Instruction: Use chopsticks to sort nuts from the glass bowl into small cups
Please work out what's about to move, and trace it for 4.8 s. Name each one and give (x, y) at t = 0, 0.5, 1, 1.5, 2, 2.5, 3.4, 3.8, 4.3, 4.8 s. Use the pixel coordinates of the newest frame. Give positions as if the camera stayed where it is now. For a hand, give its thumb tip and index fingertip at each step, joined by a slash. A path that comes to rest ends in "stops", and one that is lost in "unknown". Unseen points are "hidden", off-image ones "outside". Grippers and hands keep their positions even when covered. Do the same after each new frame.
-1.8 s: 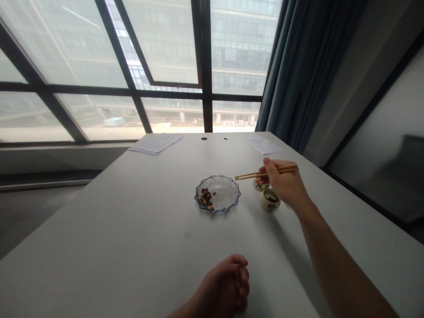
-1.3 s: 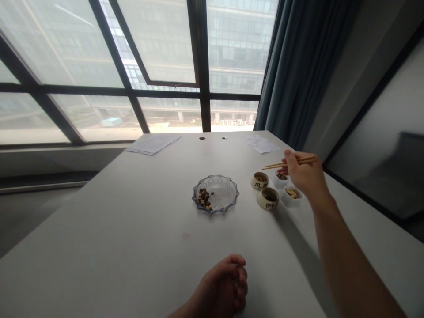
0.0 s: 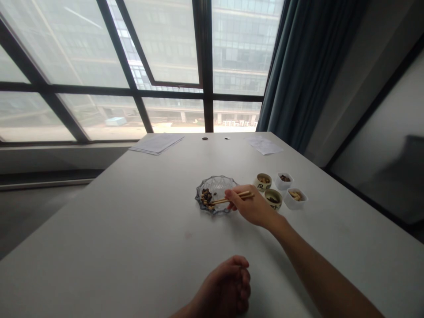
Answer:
pair of wooden chopsticks: (231, 199) (229, 200) (269, 173) (313, 165) (295, 162) (256, 181) (252, 207) (250, 223) (249, 227) (249, 223)
left hand: (241, 270)/(243, 266) (241, 271)/(243, 266) (240, 271)/(241, 265) (235, 266)/(238, 260) (245, 275)/(250, 275) (251, 278)/(255, 275) (255, 284)/(260, 282) (254, 286)/(262, 286) (256, 290)/(264, 290) (258, 290)/(266, 291)
right hand: (225, 191)/(228, 208) (225, 191)/(226, 209) (267, 159)/(259, 172) (313, 149)/(306, 163) (300, 144)/(287, 160) (254, 167)/(248, 182) (254, 206)/(247, 215) (255, 231)/(245, 231) (254, 233)/(246, 235) (254, 226)/(246, 232)

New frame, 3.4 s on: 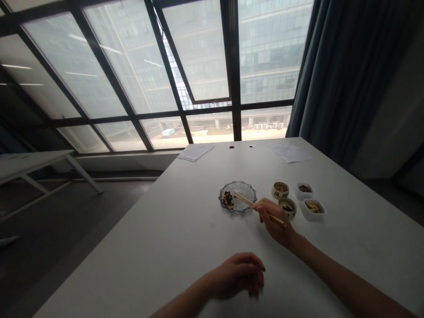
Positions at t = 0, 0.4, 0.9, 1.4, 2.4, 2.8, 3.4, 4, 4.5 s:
pair of wooden chopsticks: (258, 208) (258, 222) (258, 225) (259, 222) (249, 211) (250, 211) (250, 211) (266, 211) (336, 226)
left hand: (257, 268)/(263, 270) (255, 268)/(264, 273) stops
right hand: (259, 208)/(254, 214) (262, 229)/(254, 228) (262, 231)/(255, 232) (262, 226)/(256, 229) (249, 211)/(247, 216) (251, 211)/(248, 216) (250, 209)/(247, 216) (269, 209)/(264, 216) (342, 229)/(333, 229)

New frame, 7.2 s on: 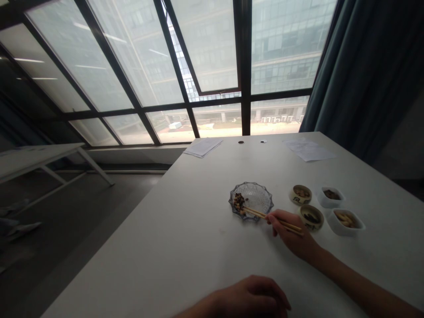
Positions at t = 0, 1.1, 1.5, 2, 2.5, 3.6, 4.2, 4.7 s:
pair of wooden chopsticks: (272, 219) (267, 217) (273, 218) (360, 243) (338, 244) (313, 235) (311, 235) (317, 238)
small dark seed: hidden hidden hidden (298, 214) (298, 214) (283, 211) (279, 210) (283, 212)
right hand: (270, 218)/(268, 226) (266, 214)/(263, 221) (273, 215)/(270, 223) (366, 245)/(355, 243) (341, 243)/(333, 249) (314, 236)/(309, 243) (314, 233)/(306, 239) (322, 235)/(311, 239)

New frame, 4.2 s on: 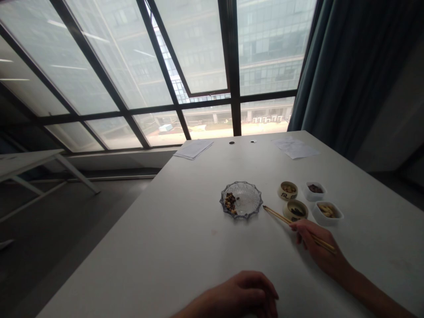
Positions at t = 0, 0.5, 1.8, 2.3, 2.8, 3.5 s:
pair of wooden chopsticks: (296, 228) (302, 230) (279, 222) (251, 213) (252, 213) (256, 214)
right hand: (299, 226)/(293, 233) (306, 228)/(297, 232) (281, 221)/(275, 229) (249, 211)/(250, 223) (250, 210)/(250, 222) (253, 211)/(250, 221)

